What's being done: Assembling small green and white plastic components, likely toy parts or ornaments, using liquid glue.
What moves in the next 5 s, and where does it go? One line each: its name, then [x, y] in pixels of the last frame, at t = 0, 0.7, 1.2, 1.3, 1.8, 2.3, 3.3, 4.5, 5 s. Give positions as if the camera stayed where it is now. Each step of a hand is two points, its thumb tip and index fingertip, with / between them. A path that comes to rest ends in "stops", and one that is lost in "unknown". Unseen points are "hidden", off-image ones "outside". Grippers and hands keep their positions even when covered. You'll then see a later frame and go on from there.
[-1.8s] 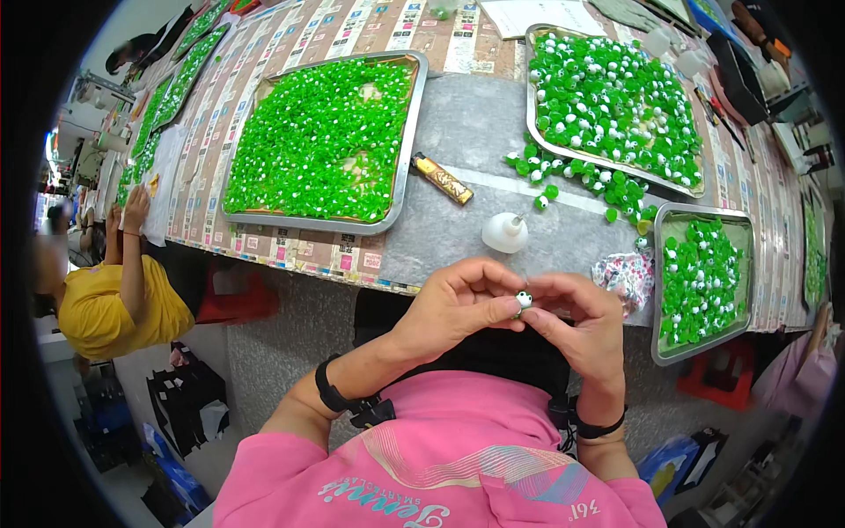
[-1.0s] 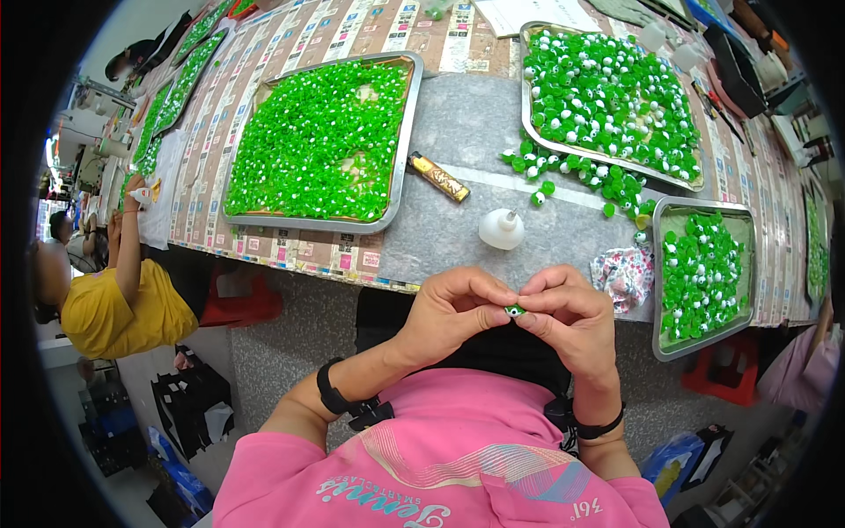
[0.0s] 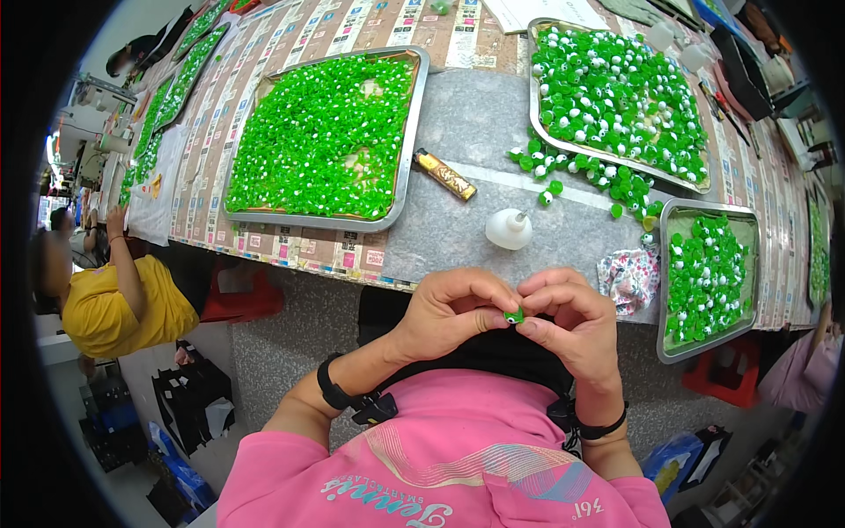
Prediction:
white plastic glue bottle: [508, 228] [508, 228] [508, 228] [508, 228] [508, 228] [508, 228] [532, 263] [588, 297] [587, 300]
assembled green and white figurine: [514, 317] [524, 318] [524, 318] [524, 318] [651, 271] hidden hidden hidden hidden
small green figurine body: hidden hidden hidden hidden hidden hidden [368, 169] [489, 265] [493, 263]
left hand: [505, 324]/[509, 310] [516, 326]/[523, 307] [525, 341]/[520, 305] [524, 344]/[520, 305] [490, 289]/[485, 260] [356, 176]/[355, 161] [373, 174]/[375, 166] [480, 271]/[488, 258] [483, 269]/[486, 258]
right hand: [525, 327]/[527, 302] [530, 326]/[530, 306] [527, 336]/[517, 307] [527, 334]/[514, 307] [643, 283]/[652, 260] [683, 277]/[693, 261] [512, 274]/[524, 228] [563, 313]/[591, 284] [560, 314]/[590, 285]

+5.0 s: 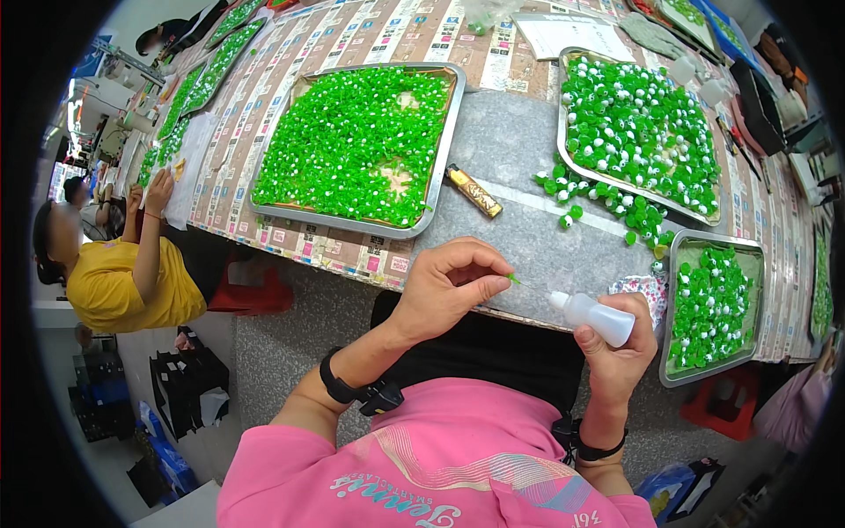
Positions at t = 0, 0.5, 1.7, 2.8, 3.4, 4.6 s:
white plastic glue bottle: [598, 318] [600, 318] hidden [605, 304] [527, 238] [527, 238]
small green figurine body: [512, 279] [513, 279] [513, 281] [510, 284] [487, 281] [528, 303]
white figurine head with green cap: [565, 222] [565, 222] [565, 222] [565, 222] hidden [540, 306]
left hand: [503, 284]/[507, 273] [504, 286]/[504, 272] [501, 279]/[504, 274] [498, 284]/[499, 274] [478, 284]/[477, 272] [514, 306]/[517, 294]

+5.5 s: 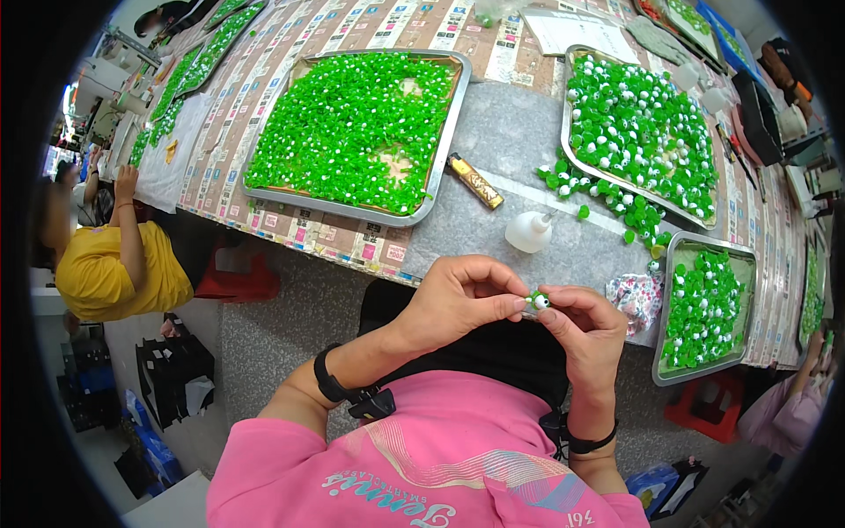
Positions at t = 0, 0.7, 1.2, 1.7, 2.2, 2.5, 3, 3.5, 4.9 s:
small green figurine body: [529, 301] [534, 307] [532, 307] [534, 307] [535, 325] [538, 326] [541, 329] [533, 331] [528, 316]
white figurine head with green cap: [540, 301] [545, 306] [540, 303] [543, 298] [540, 312] [541, 315] [542, 316] [537, 319] [530, 311]
left hand: [520, 304]/[523, 292] [522, 310]/[525, 304] [524, 310]/[522, 305] [528, 313]/[530, 287] [526, 321]/[540, 304] [527, 321]/[541, 303] [529, 323]/[539, 303] [522, 330]/[536, 309] [522, 323]/[533, 301]

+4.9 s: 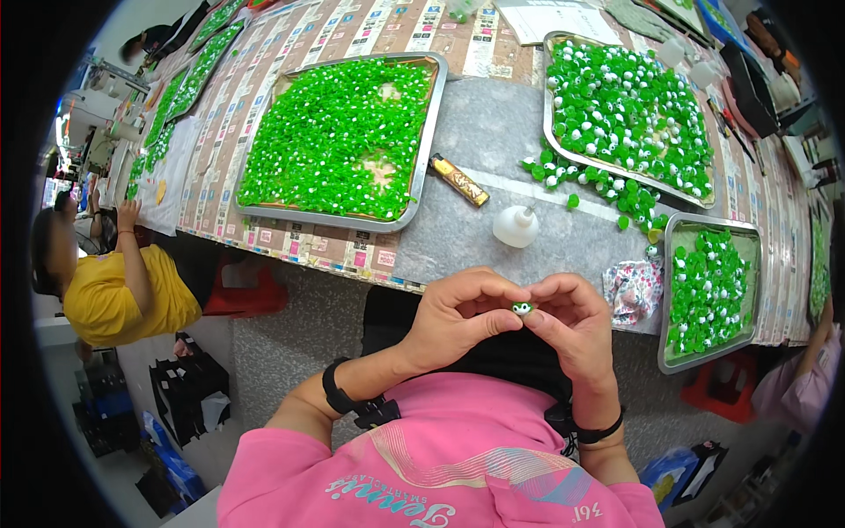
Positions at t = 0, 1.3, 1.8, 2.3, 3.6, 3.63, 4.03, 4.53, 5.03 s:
small green figurine body: [522, 313] [528, 313] [582, 300] hidden hidden hidden hidden hidden hidden
white figurine head with green cap: [522, 308] [529, 308] [583, 293] hidden hidden hidden hidden hidden hidden
small green figurine body: hidden hidden hidden hidden hidden hidden [465, 269] [504, 289] [499, 282]
left hand: [515, 320]/[524, 297] [526, 322]/[517, 304] [509, 316]/[500, 291] [335, 183]/[330, 158] [349, 194]/[347, 189] [353, 194]/[352, 188] [454, 280]/[454, 272] [492, 296]/[496, 283] [486, 285]/[488, 278]
right hand: [530, 316]/[539, 290] [540, 318]/[530, 303] [594, 305]/[600, 290] [673, 291]/[684, 280] [586, 259]/[585, 232] [579, 263]/[580, 235] [503, 295]/[510, 269] [507, 304]/[516, 293] [505, 301]/[510, 286]

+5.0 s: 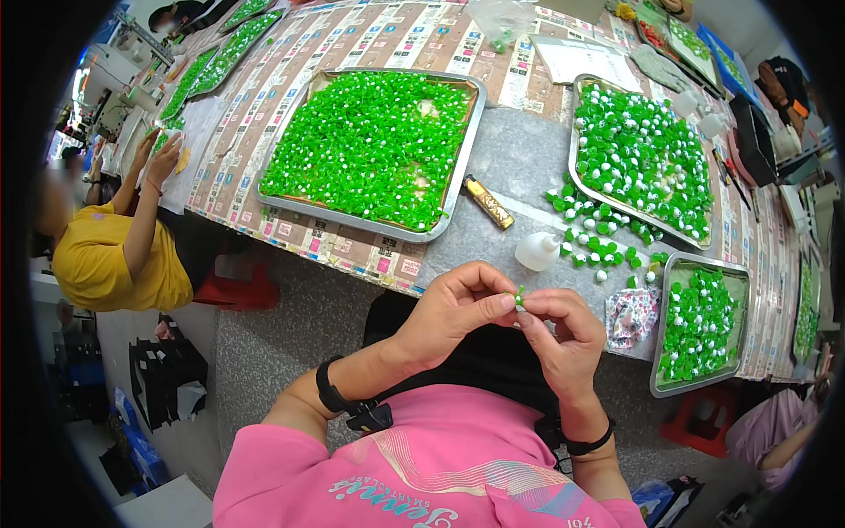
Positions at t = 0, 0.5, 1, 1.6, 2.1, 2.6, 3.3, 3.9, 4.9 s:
white plastic glue bottle: [536, 251] [536, 251] [540, 266] [612, 334] [603, 340] [599, 340] stops
small green figurine body: [519, 300] [505, 293] [496, 300] [510, 307] [515, 305] [517, 307] [517, 305] [513, 297] [514, 298]
right hand: [522, 317]/[528, 304] [525, 311]/[534, 295] [532, 279]/[550, 245] [584, 350]/[618, 318] [581, 352]/[606, 327] [576, 350]/[601, 326] [574, 351]/[601, 327] [581, 348]/[607, 323] [573, 343]/[598, 321]

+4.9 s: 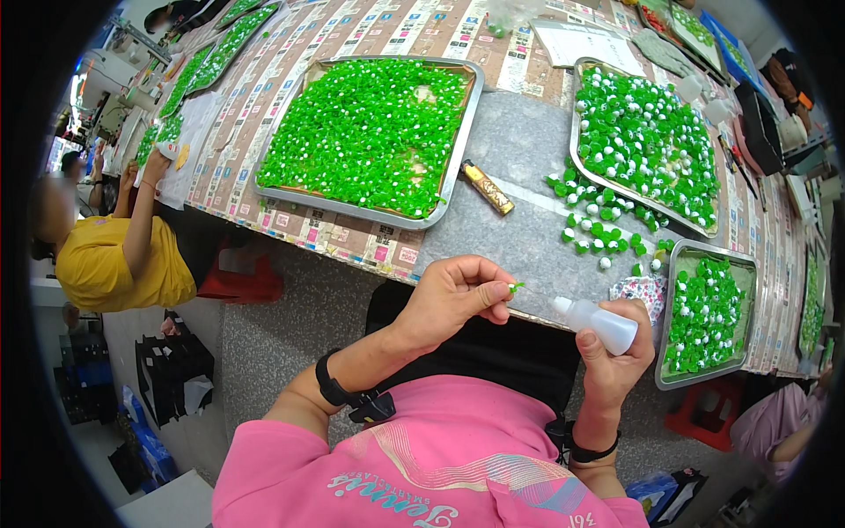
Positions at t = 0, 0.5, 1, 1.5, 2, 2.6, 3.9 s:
white plastic glue bottle: [601, 325] [597, 327] [597, 329] [541, 262] [517, 243] stops
small green figurine body: [515, 286] [514, 289] [514, 290] [490, 284] [489, 289] [525, 310] [526, 325]
white figurine head with green cap: [605, 263] [605, 263] [605, 263] [605, 263] [605, 263] [544, 321] [534, 325]
left hand: [506, 288]/[511, 286] [506, 292]/[511, 284] [507, 291]/[512, 284] [481, 283]/[486, 275] [479, 289]/[482, 280] [512, 309]/[517, 302] [521, 326]/[525, 320]
right hand: [576, 333]/[602, 311] [571, 336]/[598, 314] [574, 337]/[600, 314] [523, 276]/[541, 250] [608, 275]/[619, 259] [546, 331]/[549, 314] [540, 340]/[544, 326]

